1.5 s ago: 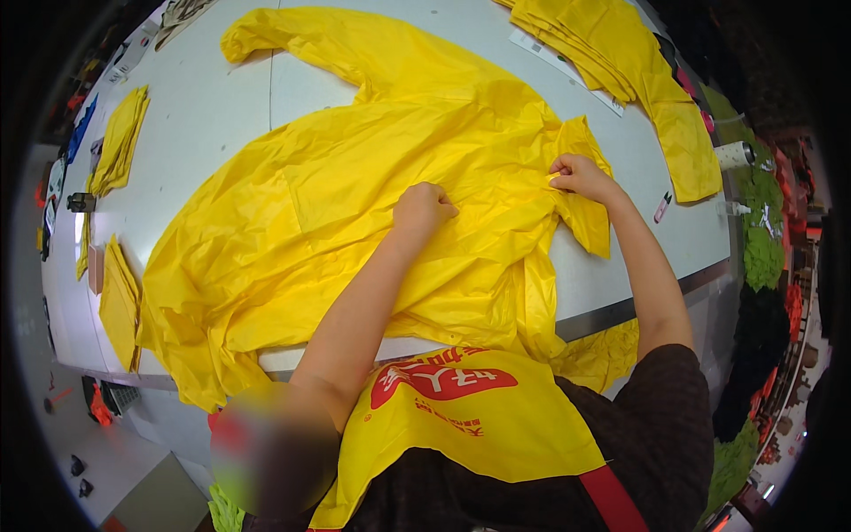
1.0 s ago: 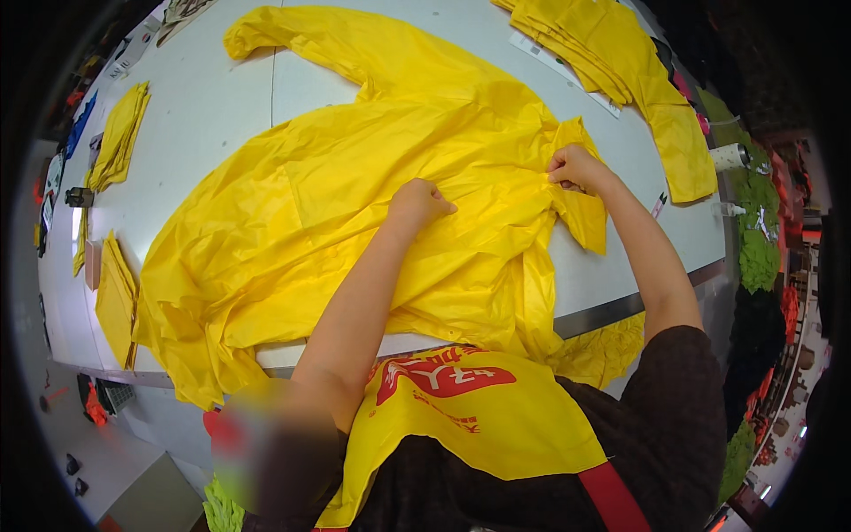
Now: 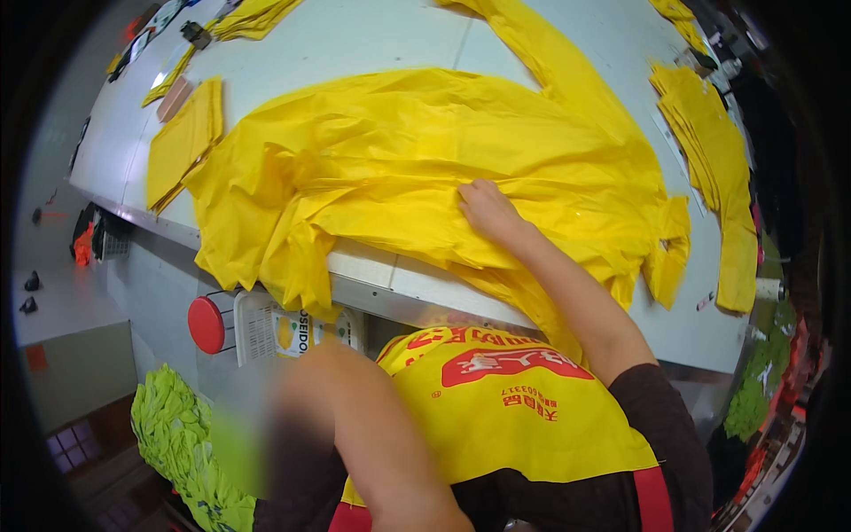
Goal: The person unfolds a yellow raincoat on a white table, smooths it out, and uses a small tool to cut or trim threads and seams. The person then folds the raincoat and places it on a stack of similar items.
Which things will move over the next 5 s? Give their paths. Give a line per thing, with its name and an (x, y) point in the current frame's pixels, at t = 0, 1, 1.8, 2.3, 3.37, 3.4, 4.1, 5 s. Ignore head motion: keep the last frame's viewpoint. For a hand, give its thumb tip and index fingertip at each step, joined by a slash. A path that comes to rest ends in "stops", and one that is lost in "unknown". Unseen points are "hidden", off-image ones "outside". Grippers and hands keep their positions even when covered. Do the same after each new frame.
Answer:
large yellow hooded raincoat: (439, 180) (447, 192) (463, 190) (446, 185) (433, 187) (434, 187) (466, 193) (462, 189)
right hand: (467, 207)/(467, 196) (501, 239)/(503, 217) (508, 232)/(503, 219) (506, 221)/(506, 215) (495, 207)/(503, 208) (500, 210)/(508, 212) (586, 198)/(593, 202) (550, 202)/(555, 195)

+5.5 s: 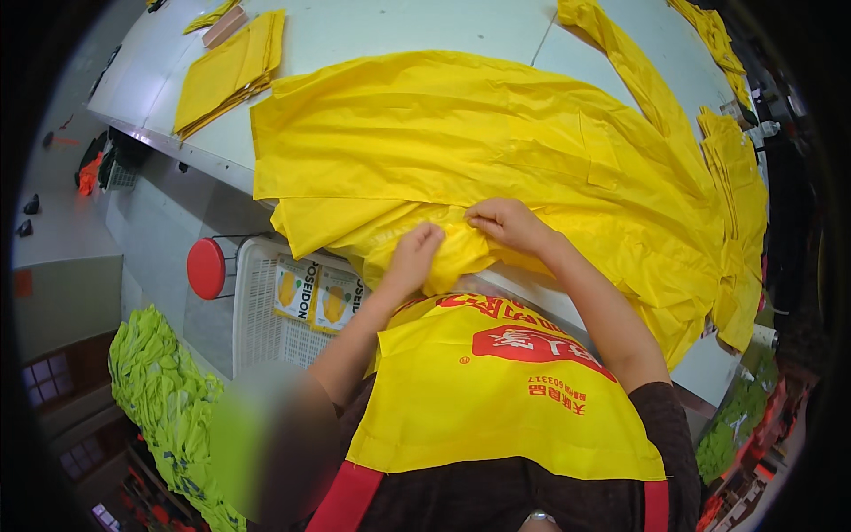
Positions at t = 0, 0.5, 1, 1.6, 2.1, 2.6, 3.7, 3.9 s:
large yellow hooded raincoat: (519, 173) (515, 170) (514, 170) (538, 186) (558, 174) (573, 189) (338, 329) (350, 278)
left hand: (445, 236)/(444, 238) (431, 200)/(423, 199) (431, 204)/(419, 204) (365, 158)/(355, 159) (619, 283)/(622, 263) (583, 259)/(576, 237) (113, 341)/(114, 330) unknown
right hand: (474, 224)/(470, 218) (453, 202)/(465, 201) (440, 204)/(465, 195) (592, 253)/(605, 238) (693, 291)/(687, 286) (603, 344)/(611, 319) (496, 439)/(468, 426) (599, 389)/(558, 357)

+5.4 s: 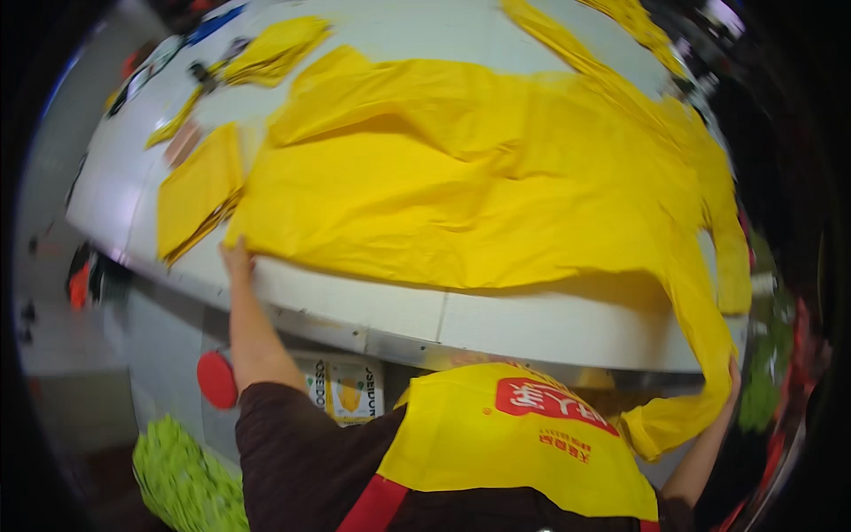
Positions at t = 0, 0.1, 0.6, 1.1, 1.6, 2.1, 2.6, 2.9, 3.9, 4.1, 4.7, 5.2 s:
large yellow hooded raincoat: (479, 180) (492, 177) (530, 129) (503, 189) (512, 233) (507, 226) (486, 215) (479, 204) (470, 203) (469, 209) (442, 150) (488, 163)
left hand: (240, 234)/(230, 238) (240, 231)/(227, 233) (170, 110)/(176, 111) (197, 253)/(205, 255) (225, 295)/(219, 304) (372, 304)/(343, 278) (309, 173)/(299, 169) (306, 115)/(298, 110) (262, 151)/(291, 165) (308, 178)/(312, 178) (163, 10)/(158, 6) (275, 2)/(258, 4)
right hand: (726, 356)/(713, 346) (706, 358)/(694, 356) (789, 286)/(778, 274) (723, 371)/(714, 366) (661, 415)/(662, 418) (630, 342)/(646, 326) (653, 238)/(653, 226) (618, 145)/(610, 125) (636, 152)/(632, 145) (636, 151)/(631, 142) (650, 135)/(651, 135) (620, 127)/(620, 124)

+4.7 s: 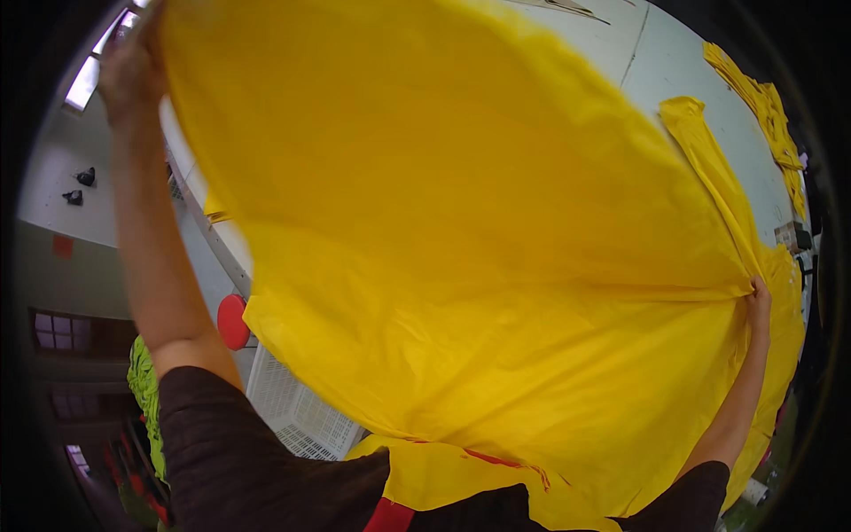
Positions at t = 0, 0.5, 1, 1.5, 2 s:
large yellow hooded raincoat: (485, 253) (553, 263) (573, 320) (618, 344) (597, 347)
left hand: (167, 10)/outside outside (512, 292)/(521, 243) (402, 276)/(380, 244) (341, 308)/(318, 291)
right hand: (749, 287)/(750, 288) (723, 260)/(725, 255) (653, 310)/(684, 298) (698, 396)/(714, 395) (724, 439)/(713, 436)

